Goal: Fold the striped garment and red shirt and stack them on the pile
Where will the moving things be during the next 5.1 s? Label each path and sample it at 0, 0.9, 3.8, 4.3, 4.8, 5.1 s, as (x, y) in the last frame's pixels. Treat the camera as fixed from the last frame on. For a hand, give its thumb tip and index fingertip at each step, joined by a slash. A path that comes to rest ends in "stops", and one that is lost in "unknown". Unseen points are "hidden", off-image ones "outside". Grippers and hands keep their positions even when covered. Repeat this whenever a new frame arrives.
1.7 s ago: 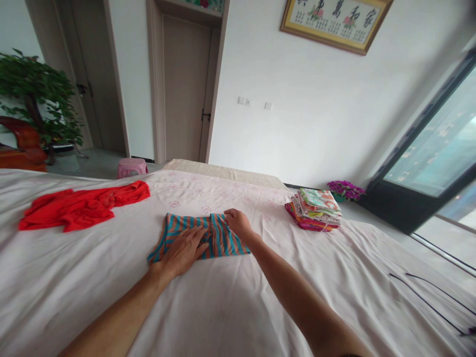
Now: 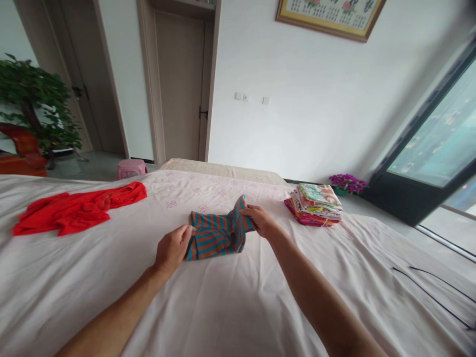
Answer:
teal and orange striped garment: (219, 234) (214, 233) hidden (321, 188) (323, 192) (323, 193)
left hand: (191, 228)/(195, 233) (201, 232)/(206, 221) unknown

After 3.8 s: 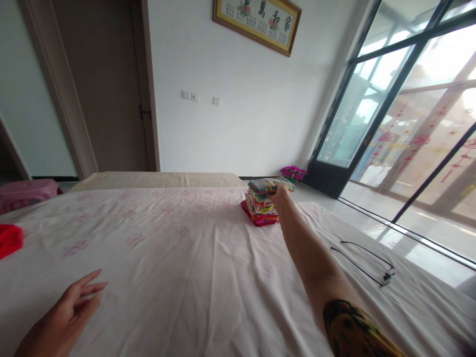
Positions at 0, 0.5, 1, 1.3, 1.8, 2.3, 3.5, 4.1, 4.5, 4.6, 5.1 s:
red shirt: (9, 240) (9, 240) (9, 240) (9, 240) (9, 240) outside (128, 259) (135, 260) stops

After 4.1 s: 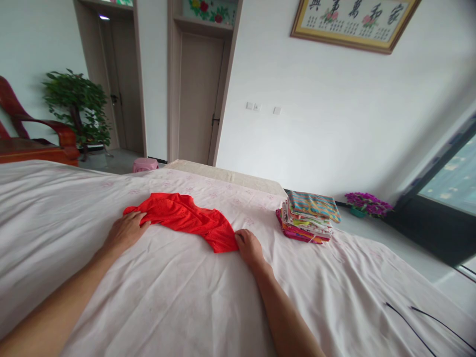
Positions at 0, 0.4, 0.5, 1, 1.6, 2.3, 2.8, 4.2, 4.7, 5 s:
red shirt: (187, 218) (185, 218) (186, 218) (187, 218) (185, 216) (183, 214) (187, 216) (193, 235) (195, 234) (195, 230)
left hand: (148, 221)/(145, 214) (147, 221)/(145, 215) (147, 221)/(145, 215) (147, 221)/(144, 215) (148, 222)/(146, 215) (151, 193)/(155, 193) (165, 195)/(164, 195) (162, 177)/(161, 177) (174, 197)/(175, 197) (157, 240)/(160, 233)
right hand: (237, 236)/(234, 236) (233, 238)/(231, 232) (233, 238)/(231, 232) (234, 238)/(231, 234) (234, 238)/(230, 234) (230, 220)/(229, 221) (220, 211)/(220, 212) (244, 189)/(246, 192) (237, 207)/(235, 205) (235, 243)/(233, 241)

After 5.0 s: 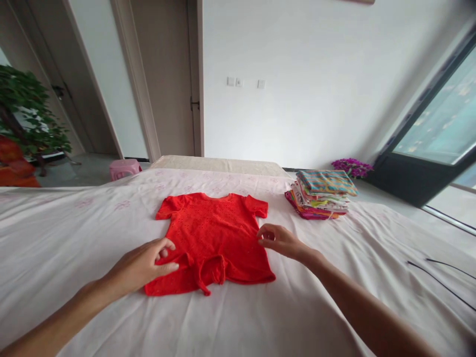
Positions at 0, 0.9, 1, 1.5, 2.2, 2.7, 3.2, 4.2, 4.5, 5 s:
left hand: (173, 263)/(172, 252) (159, 281)/(179, 285) (181, 275)/(203, 276) (204, 256)/(203, 259) (219, 295)/(229, 282) (193, 292)/(193, 292) (206, 266)/(204, 270) (190, 281)/(194, 277) (191, 276)/(207, 270) (190, 284)/(217, 271)
right hand: (262, 243)/(259, 240) (266, 259)/(255, 258) (251, 265)/(232, 263) (225, 258)/(225, 260) (236, 243)/(234, 248) (218, 264)/(214, 248) (220, 260)/(214, 255) (218, 292)/(218, 280) (218, 293)/(217, 287) (237, 247)/(234, 233)

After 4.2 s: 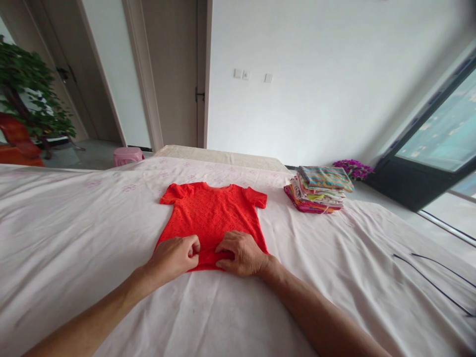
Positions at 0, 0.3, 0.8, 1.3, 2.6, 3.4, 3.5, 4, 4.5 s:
left hand: (193, 255)/(196, 253) (194, 251)/(208, 247) (193, 258)/(218, 249) (221, 224)/(220, 221) (218, 228)/(218, 214) (187, 198)/(186, 191) (172, 194)/(169, 188) (176, 187)/(174, 186) unknown
right hand: (218, 266)/(218, 257) (218, 267)/(217, 262) (236, 230)/(234, 218) (270, 200)/(271, 200) (234, 200)/(238, 191) (223, 205)/(227, 195) stops

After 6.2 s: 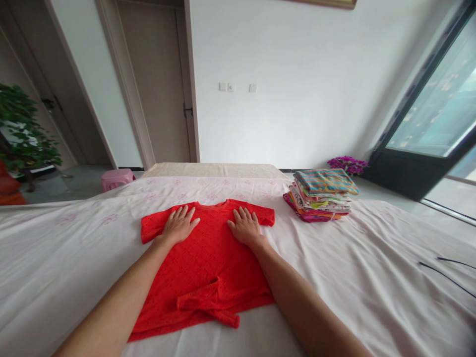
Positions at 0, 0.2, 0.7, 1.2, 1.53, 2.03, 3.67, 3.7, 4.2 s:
left hand: (198, 220)/(193, 209) (192, 221)/(189, 211) (201, 239)/(195, 226) (190, 246)/(186, 229) (189, 248)/(184, 231) (183, 263)/(180, 241) (169, 247)/(164, 246) (167, 255)/(161, 253) (137, 290)/(136, 293)
right hand: (228, 222)/(234, 211) (229, 221)/(236, 211) (225, 229)/(230, 217) (233, 243)/(239, 227) (225, 250)/(233, 233) (216, 266)/(217, 248) (212, 224)/(214, 223) (211, 222)/(214, 222) (201, 209)/(201, 210)

